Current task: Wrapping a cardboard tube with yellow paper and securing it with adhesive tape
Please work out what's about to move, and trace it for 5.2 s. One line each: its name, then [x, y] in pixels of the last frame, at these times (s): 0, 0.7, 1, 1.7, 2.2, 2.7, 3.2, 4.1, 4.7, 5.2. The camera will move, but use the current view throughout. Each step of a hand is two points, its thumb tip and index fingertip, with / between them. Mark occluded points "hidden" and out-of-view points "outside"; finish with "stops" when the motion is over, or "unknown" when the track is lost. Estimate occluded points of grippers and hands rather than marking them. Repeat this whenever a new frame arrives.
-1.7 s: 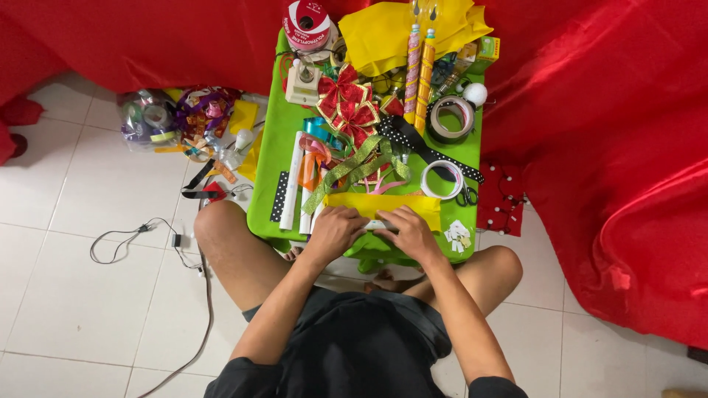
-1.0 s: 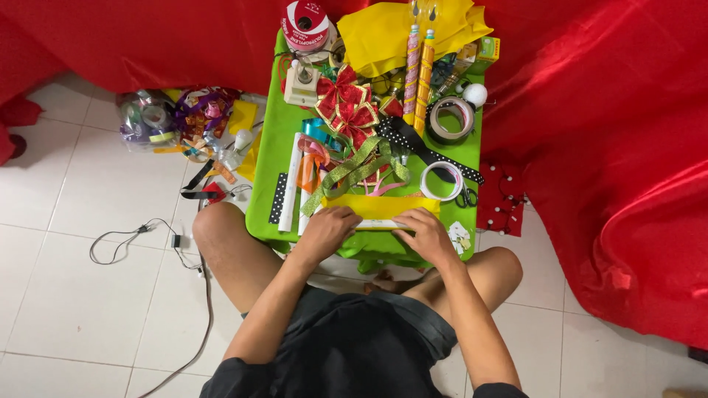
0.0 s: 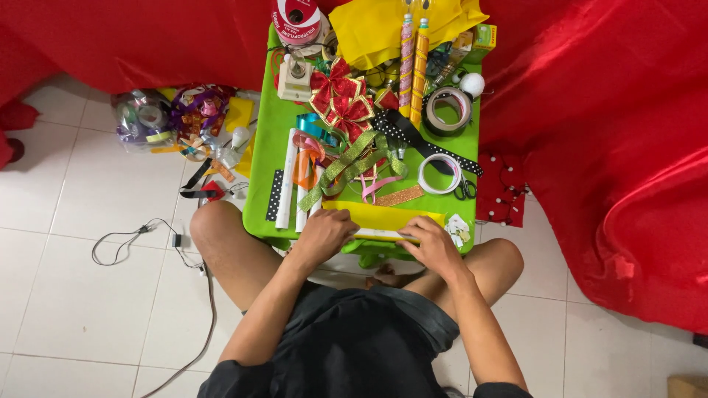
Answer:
left hand: [352, 238]/[354, 232] [352, 228]/[352, 224] [368, 236]/[375, 231] [365, 224]/[372, 226] [362, 230]/[369, 232] [362, 225]/[366, 231] [363, 223]/[363, 224] [359, 215]/[361, 219] [370, 229]/[377, 205] [371, 217]/[377, 207]
right hand: [401, 243]/[400, 235] [402, 236]/[404, 230] [401, 234]/[402, 229] [396, 235]/[386, 228] [397, 234]/[388, 233] [404, 233]/[391, 231] [401, 232]/[390, 225] [382, 234]/[392, 217] [394, 223]/[391, 203] [405, 214]/[392, 202]

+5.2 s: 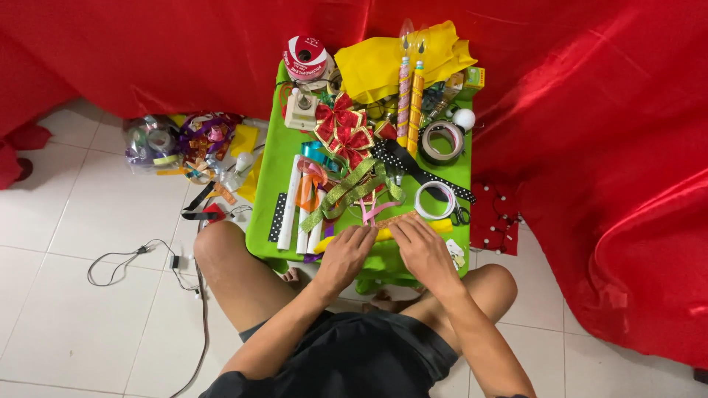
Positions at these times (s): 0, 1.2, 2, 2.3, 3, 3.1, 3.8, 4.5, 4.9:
yellow paper sheet: [383, 233] [352, 246] [365, 229] [370, 224] [377, 243] stops
black-handled scissors: [459, 212] [459, 212] [459, 212] [459, 212] [473, 205] [467, 213] [394, 249] [395, 249] [468, 217]
small piece of white tape: hidden hidden hidden hidden hidden hidden hidden [372, 231] [353, 233]
left hand: [371, 240]/[377, 230] [374, 268]/[372, 254] [361, 262]/[357, 243] [348, 256]/[350, 239] [351, 252]/[362, 244] [356, 254]/[365, 241] [375, 232]/[379, 234] [366, 231]/[366, 231] [353, 232]/[353, 232]
right hand: [403, 238]/[391, 225] [379, 277]/[376, 261] [351, 274]/[361, 261] [446, 228]/[450, 223] [467, 219]/[479, 208] [462, 223]/[473, 210] [398, 258]/[398, 240] [405, 260]/[404, 244] [463, 226]/[474, 219]

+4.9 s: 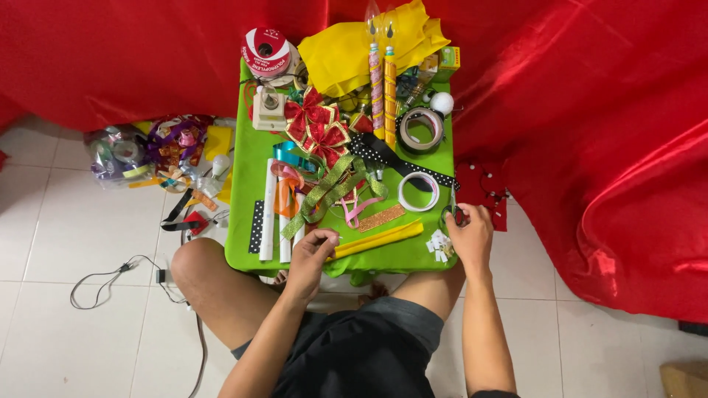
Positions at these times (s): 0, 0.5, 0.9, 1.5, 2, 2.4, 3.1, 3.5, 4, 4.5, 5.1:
small piece of white tape: [335, 238] [347, 247] [355, 254] [356, 256] [369, 260] hidden hidden hidden hidden hidden hidden
left hand: [335, 236]/[336, 236] [346, 247]/[346, 248] [352, 253]/[353, 254] [355, 254]/[355, 255] [360, 264]/[361, 256] [350, 260]/[353, 254] [350, 259]/[356, 256] [347, 261]/[356, 253] [351, 251]/[350, 239] [356, 249]/[359, 244] [355, 250]/[355, 246]
right hand: [448, 217]/[459, 207] [402, 235]/[400, 229] [363, 256]/[358, 252] [361, 258]/[359, 253] [376, 256]/[373, 254] [379, 250]/[382, 242] [376, 253]/[379, 244] [369, 243]/[367, 235] [362, 239]/[362, 231] [363, 243]/[367, 230] [370, 239]/[370, 223]

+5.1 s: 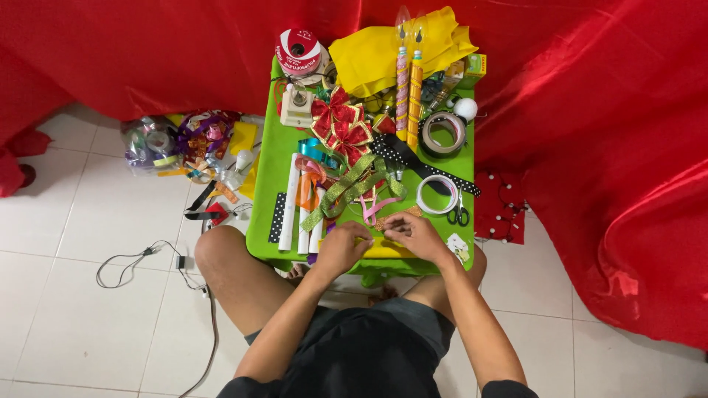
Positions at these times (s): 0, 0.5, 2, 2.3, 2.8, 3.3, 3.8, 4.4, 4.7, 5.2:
yellow paper sheet: [381, 249] [379, 249] [380, 249] [381, 249] [381, 250] [379, 247] [383, 248] [379, 247] [374, 247] [363, 251]
left hand: [371, 246]/[371, 242] [371, 234]/[369, 235] [373, 238]/[371, 240] [372, 236]/[371, 240] [373, 235]/[375, 240] [369, 245]/[371, 240] [386, 266]/[376, 243] [378, 264]/[375, 240] [368, 279]/[372, 272] [370, 263]/[378, 266]
right hand: [386, 236]/[387, 221] [382, 241]/[384, 234] [385, 240]/[385, 225] [383, 240]/[383, 233] [385, 241]/[383, 234] [385, 238]/[384, 234] [385, 238]/[385, 233] [388, 262]/[386, 244] [388, 260]/[386, 248] [378, 272]/[381, 259]

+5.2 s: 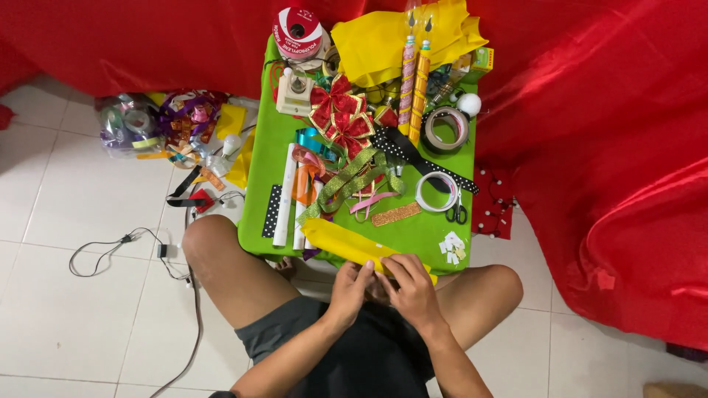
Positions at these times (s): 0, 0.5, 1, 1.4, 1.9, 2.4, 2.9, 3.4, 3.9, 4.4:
yellow paper sheet: [365, 250] [354, 257] [349, 262] [346, 266] [344, 263] [348, 262] [349, 261] [329, 253] [333, 255] [336, 252]
left hand: [371, 262]/[378, 264] [371, 272]/[374, 265] [369, 274]/[374, 265] [368, 274]/[368, 262] [367, 273]/[364, 270] [371, 273]/[367, 267] [371, 269]/[367, 267] [340, 259]/[343, 248] [342, 258]/[343, 246] [348, 254]/[347, 250]
right hand: [379, 272]/[383, 259] [382, 272]/[380, 263] [376, 269]/[377, 261] [376, 270]/[377, 263] [374, 266]/[374, 263] [377, 268]/[372, 263] [389, 259]/[381, 258] [463, 244]/[459, 238] [450, 244]/[452, 241] [369, 274]/[363, 259]

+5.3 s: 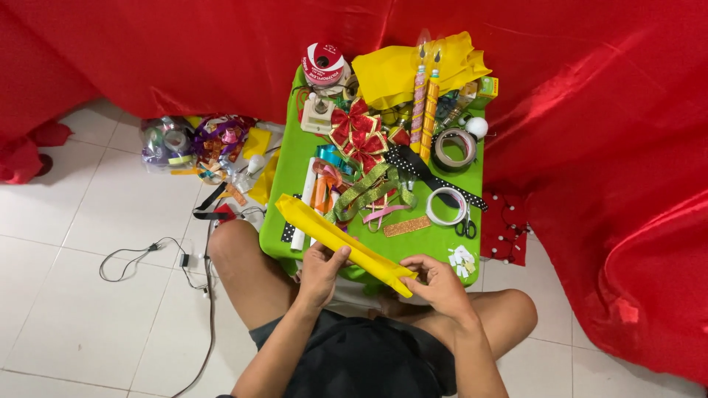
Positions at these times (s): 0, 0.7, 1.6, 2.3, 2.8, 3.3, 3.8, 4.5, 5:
left hand: [350, 244]/[347, 241] [338, 251]/[333, 246] [370, 257]/[365, 253] [367, 252]/[363, 246] [365, 259]/[365, 246] [367, 258]/[364, 243] [367, 260]/[361, 246] [366, 268]/[356, 257] [363, 268]/[356, 253]
right hand: [405, 282]/[402, 262] [385, 288]/[389, 271] [380, 266]/[375, 257] [377, 259]/[376, 249] [382, 258]/[381, 251] [379, 261]/[379, 253] [370, 276]/[377, 256] [369, 282]/[380, 268] [365, 280]/[375, 262]

